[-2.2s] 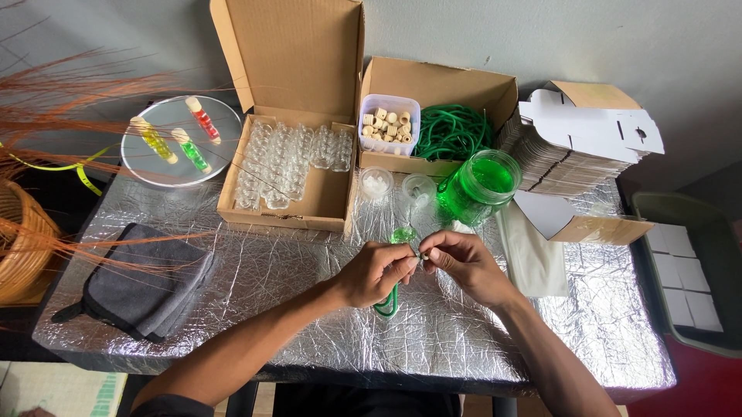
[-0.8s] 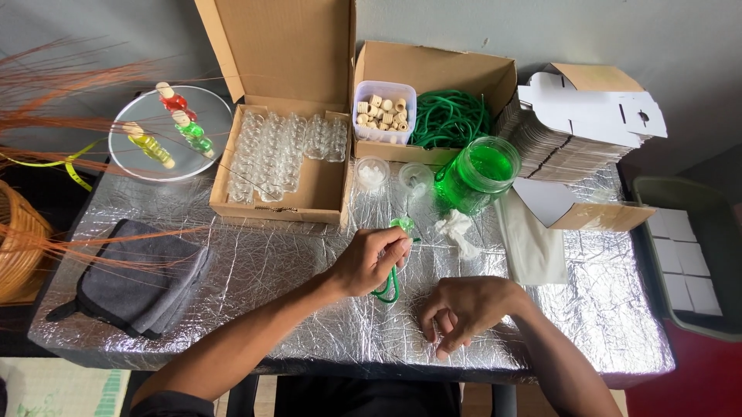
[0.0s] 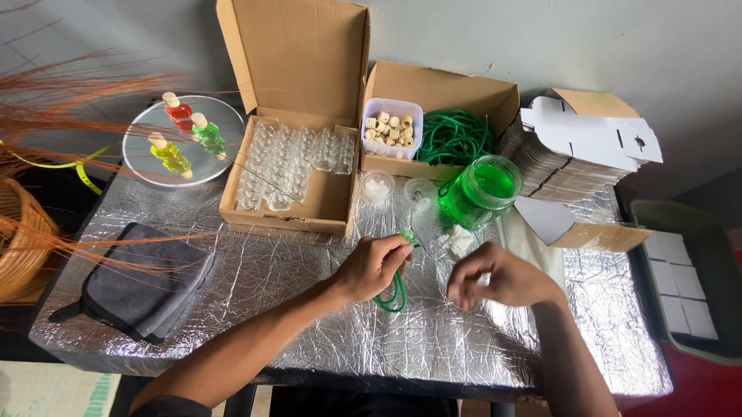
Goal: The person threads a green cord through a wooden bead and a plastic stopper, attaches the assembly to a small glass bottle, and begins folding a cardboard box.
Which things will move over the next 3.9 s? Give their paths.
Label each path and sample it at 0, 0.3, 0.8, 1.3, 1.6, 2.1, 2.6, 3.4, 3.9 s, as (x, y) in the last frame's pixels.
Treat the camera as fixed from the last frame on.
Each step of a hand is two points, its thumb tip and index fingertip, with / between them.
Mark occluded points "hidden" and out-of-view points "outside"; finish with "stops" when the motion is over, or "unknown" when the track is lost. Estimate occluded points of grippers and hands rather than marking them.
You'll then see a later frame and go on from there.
small round wooden bead: hidden hidden hidden hidden hidden (382, 115) (392, 98) (390, 95) (383, 105)
right hand: (454, 306)/(451, 305) (457, 204)/(450, 200) (381, 133)/(382, 136) (390, 136)/(389, 136) (379, 146)/(371, 138) (374, 112)/(374, 115) (396, 89)/(382, 95) (392, 108)/(382, 87) (380, 120)/(381, 117)

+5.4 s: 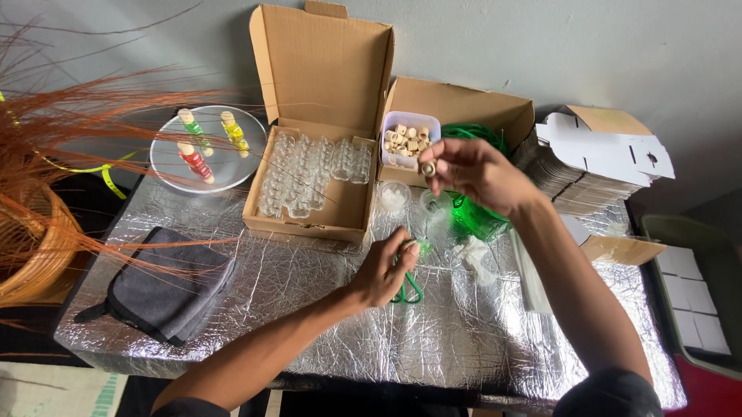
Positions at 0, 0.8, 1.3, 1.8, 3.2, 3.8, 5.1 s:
green cord: (408, 290) (404, 273) (403, 270) (401, 266) (432, 302) (435, 304) (418, 290)
small round wooden bead: (428, 169) (433, 251) (431, 252) (432, 252) hidden (444, 319) (442, 246)
left hand: (415, 253)/(412, 264) (428, 263)/(404, 258) (424, 265)/(402, 258) (419, 258)/(398, 253) (453, 344)/(440, 299) (439, 327)/(443, 300) (422, 251)/(422, 270)
right hand: (440, 168)/(422, 165) (439, 250)/(435, 245) (434, 255)/(431, 250) (436, 252)/(434, 244) (441, 143)/(444, 124) (484, 321)/(465, 301) (451, 251)/(441, 242)

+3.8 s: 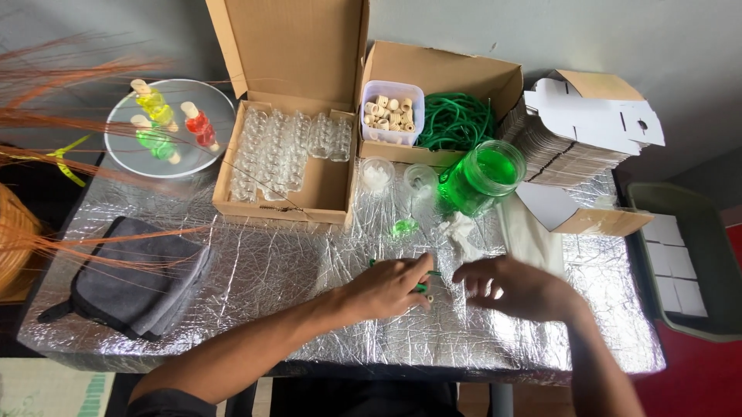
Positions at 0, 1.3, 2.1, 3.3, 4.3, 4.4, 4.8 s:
green cord: (421, 285) (402, 273) stops
small round wooden bead: (430, 299) (425, 226) (418, 233) (419, 238) hidden hidden hidden
left hand: (425, 308)/(429, 280) (404, 232)/(406, 251) (411, 238)/(411, 257) (407, 240)/(410, 258) (419, 240)/(423, 233) (418, 239)/(422, 236) (423, 242)/(426, 244)
right hand: (470, 301)/(451, 280) (435, 231)/(424, 222) (424, 243)/(418, 230) (421, 242)/(414, 231) (417, 242)/(413, 239) (419, 242)/(416, 239) (423, 238)/(421, 240)

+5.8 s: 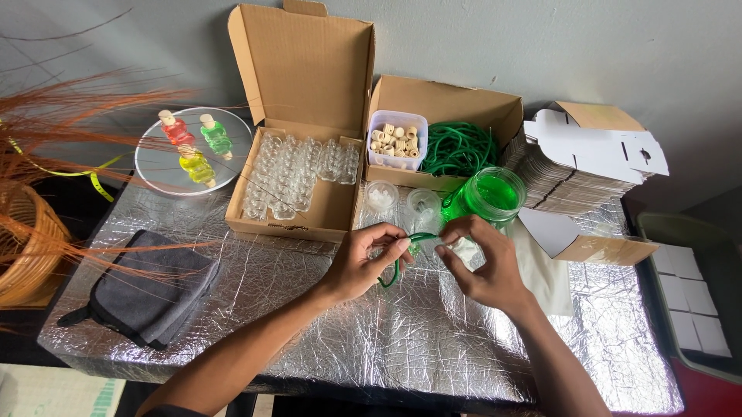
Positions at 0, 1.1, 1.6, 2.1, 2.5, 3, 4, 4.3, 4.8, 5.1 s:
green cord: (406, 246) (427, 251) (456, 232) (424, 258) (409, 256) (431, 258) (451, 294) (450, 297) (446, 273) (448, 254)
small round wooden bead: hidden hidden hidden hidden hidden (417, 259) (418, 244) stops
left hand: (406, 244)/(412, 247) (416, 262)/(423, 263) (410, 258)/(419, 260) (413, 264)/(419, 266) (414, 264)/(419, 267) (413, 271)/(417, 274) (406, 247)/(408, 232) (410, 248)/(411, 230) (401, 249)/(403, 243) (400, 251)/(402, 246)
right hand: (434, 248)/(442, 243) (445, 241)/(436, 247) (511, 200)/(506, 203) (435, 253)/(425, 230) (417, 249)/(403, 251) (423, 254)/(422, 258) (423, 250)/(415, 249) (416, 256)/(413, 254) (419, 249)/(413, 257) (425, 244)/(419, 250)

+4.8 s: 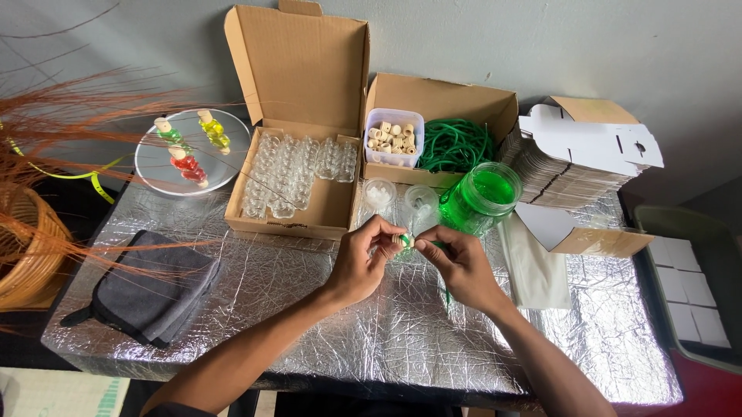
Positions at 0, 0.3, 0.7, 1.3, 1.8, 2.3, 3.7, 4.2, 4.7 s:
green cord: (443, 266) (445, 247) (437, 243) (436, 244) (434, 248) (433, 252) (448, 268) (446, 272) (461, 270)
wooden bottle cap: (401, 241) (397, 241) (395, 241) (393, 236) (396, 239) (395, 239) (435, 228) (431, 228) (455, 235)
small glass bottle of green liquid: (405, 249) (405, 249) (405, 249) (405, 249) (405, 249) (405, 249) (405, 249) (399, 240) (397, 229)
left hand: (399, 244)/(401, 237) (397, 245)/(400, 241) (399, 243)/(401, 239) (395, 238)/(399, 230) (397, 237)/(404, 230) (398, 239)/(405, 233) (406, 260)/(403, 225) (403, 249)/(403, 238) (404, 242)/(400, 237)
right hand: (416, 243)/(410, 250) (422, 238)/(416, 244) (418, 244)/(414, 245) (428, 243)/(424, 244) (420, 250)/(417, 253) (411, 247)/(408, 245) (436, 224)/(425, 223) (434, 230)/(433, 224) (464, 230)/(454, 228)

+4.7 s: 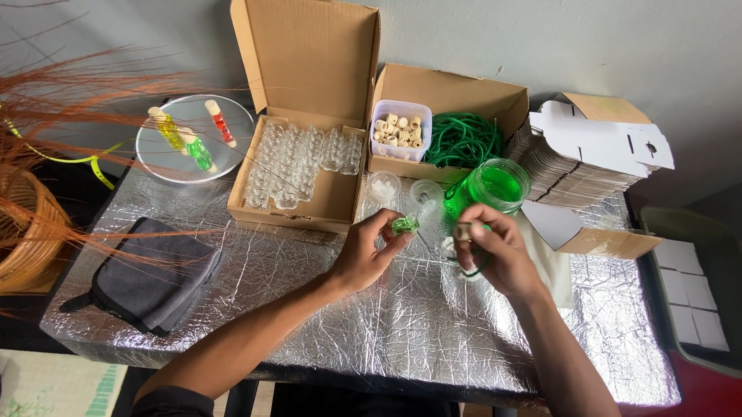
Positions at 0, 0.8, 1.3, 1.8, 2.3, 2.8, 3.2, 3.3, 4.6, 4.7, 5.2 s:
green cord: (467, 268) (462, 266) (457, 270) (456, 271) (450, 242) (447, 264) (452, 252) (453, 252) (450, 279) stops
wooden bottle cap: (463, 232) (436, 231) (433, 231) (427, 235) stops
left hand: (410, 238)/(405, 232) (410, 238)/(413, 233) (407, 233)/(416, 223) (399, 226)/(402, 222) (403, 230)/(402, 224) (401, 227)/(402, 224) (404, 228)/(406, 224) (407, 234)/(408, 224) (411, 242)/(412, 226) stops
right hand: (472, 227)/(461, 225) (440, 226)/(432, 224) (436, 229)/(431, 224) (427, 233)/(423, 230) (426, 234)/(422, 233) (420, 248)/(420, 232) (420, 244)/(421, 229) (422, 241)/(423, 230) (430, 234)/(429, 237) (431, 232)/(431, 237) (425, 235)/(427, 241)

